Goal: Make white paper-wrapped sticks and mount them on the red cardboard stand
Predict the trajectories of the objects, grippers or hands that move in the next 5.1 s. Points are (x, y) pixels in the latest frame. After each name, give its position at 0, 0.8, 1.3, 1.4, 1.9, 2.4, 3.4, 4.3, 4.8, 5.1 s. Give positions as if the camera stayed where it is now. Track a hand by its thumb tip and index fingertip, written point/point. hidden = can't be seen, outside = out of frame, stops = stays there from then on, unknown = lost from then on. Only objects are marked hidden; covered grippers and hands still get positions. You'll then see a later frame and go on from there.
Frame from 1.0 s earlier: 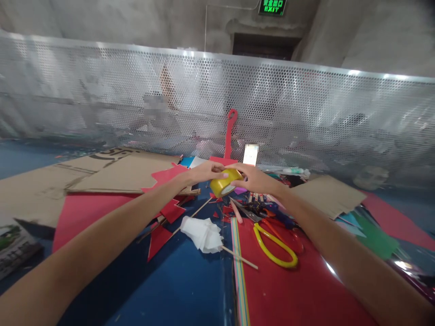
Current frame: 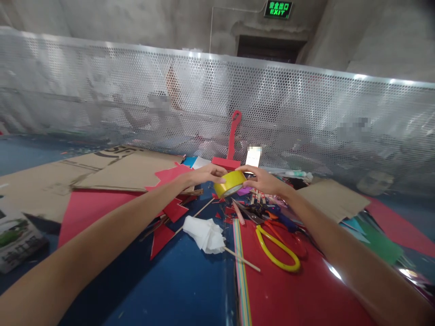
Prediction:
left hand: (227, 184)/(230, 183) (224, 191)/(232, 186) (236, 183)/(232, 185) (238, 184)/(233, 186) (230, 188)/(232, 188) (229, 185)/(231, 189) (227, 175)/(231, 175) (217, 182)/(229, 177) (221, 178)/(228, 177) (223, 178)/(229, 177)
right hand: (242, 185)/(235, 173) (242, 187)/(235, 174) (238, 182)/(233, 176) (237, 182)/(235, 179) (244, 181)/(240, 181) (242, 180)/(239, 180) (241, 173)/(235, 172) (237, 181)/(233, 172) stops

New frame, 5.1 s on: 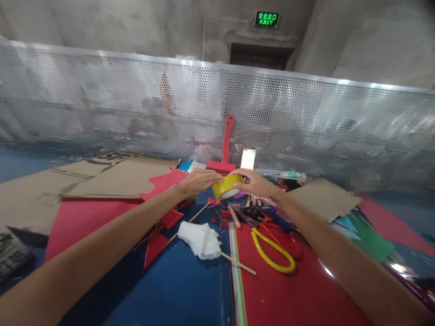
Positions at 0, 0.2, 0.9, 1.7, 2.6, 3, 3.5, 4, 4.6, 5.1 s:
left hand: (218, 182)/(224, 181) (219, 181)/(224, 180) (225, 182)/(231, 173) (226, 177)/(234, 173) (225, 181)/(228, 179) (227, 177)/(229, 179) stops
right hand: (232, 186)/(229, 177) (232, 185)/(228, 176) (232, 182)/(233, 179) (226, 184)/(226, 182) (230, 175)/(225, 178) stops

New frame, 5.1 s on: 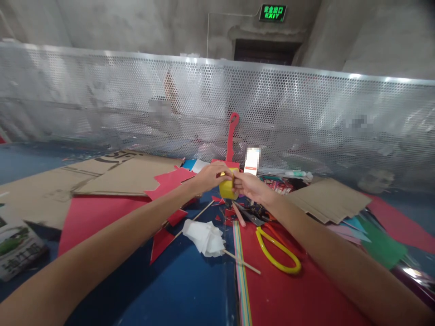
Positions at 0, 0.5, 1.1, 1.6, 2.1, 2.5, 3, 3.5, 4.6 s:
yellow tape roll: (229, 185) (228, 184) (228, 184) (228, 184) (227, 183) (228, 182) (226, 182) (221, 183) (219, 179)
left hand: (231, 177)/(231, 177) (229, 176)/(229, 179) (227, 180)/(231, 175) (226, 175)/(230, 178) (226, 173)/(227, 175) (228, 170)/(234, 167) (224, 165)/(227, 170) (226, 145)/(230, 151) (228, 138)/(232, 141)
right hand: (232, 172)/(227, 178) (227, 186)/(228, 182) (223, 187)/(224, 180) (224, 185)/(224, 180) (222, 189)/(223, 178) (227, 178)/(233, 170) (223, 185)/(225, 166) (217, 180)/(223, 165) (221, 169)/(221, 165)

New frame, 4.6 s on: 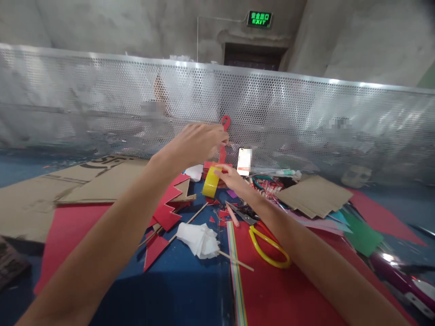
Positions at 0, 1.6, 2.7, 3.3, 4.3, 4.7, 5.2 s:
scissors with red and yellow handles: (262, 234) (262, 234) (275, 222) (288, 189) (241, 181) (259, 176) (274, 192)
clear tape strip: (221, 154) (220, 153) (217, 152) (214, 152) (213, 152) (212, 143) (187, 148)
left hand: (219, 142)/(223, 145) (220, 136)/(226, 139) (216, 134)/(222, 139) (214, 134)/(220, 138) (215, 133)/(222, 136) (205, 123)/(211, 125) (188, 136)/(189, 137)

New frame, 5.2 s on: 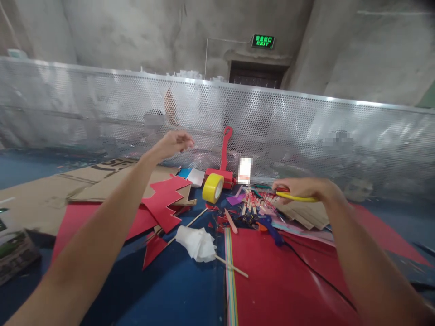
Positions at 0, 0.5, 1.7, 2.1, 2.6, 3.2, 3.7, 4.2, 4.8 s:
scissors with red and yellow handles: (273, 201) (289, 216) stops
white paper-wrapped stick: (203, 248) (203, 248) (203, 248) (203, 248) (203, 248) (203, 248) (203, 248) (207, 238) (212, 226)
clear tape strip: (192, 155) (227, 173) (227, 213) (221, 214) (229, 205) (225, 214) (235, 216) (237, 214) (243, 200)
left hand: (193, 143)/(194, 145) (230, 170)/(233, 171) (224, 200)/(225, 204) (216, 198)/(216, 201) (216, 190)/(217, 193) (226, 203)/(226, 206) (205, 232)/(209, 228) unknown

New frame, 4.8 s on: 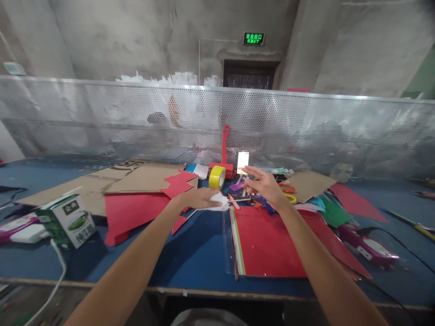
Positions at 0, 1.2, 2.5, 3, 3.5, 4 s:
left hand: (221, 204)/(222, 199) (219, 219)/(225, 200) unknown
right hand: (244, 181)/(242, 167) (239, 188)/(238, 174) (239, 188)/(237, 174) (236, 189)/(234, 176) (233, 190)/(231, 176) (233, 194)/(230, 179)

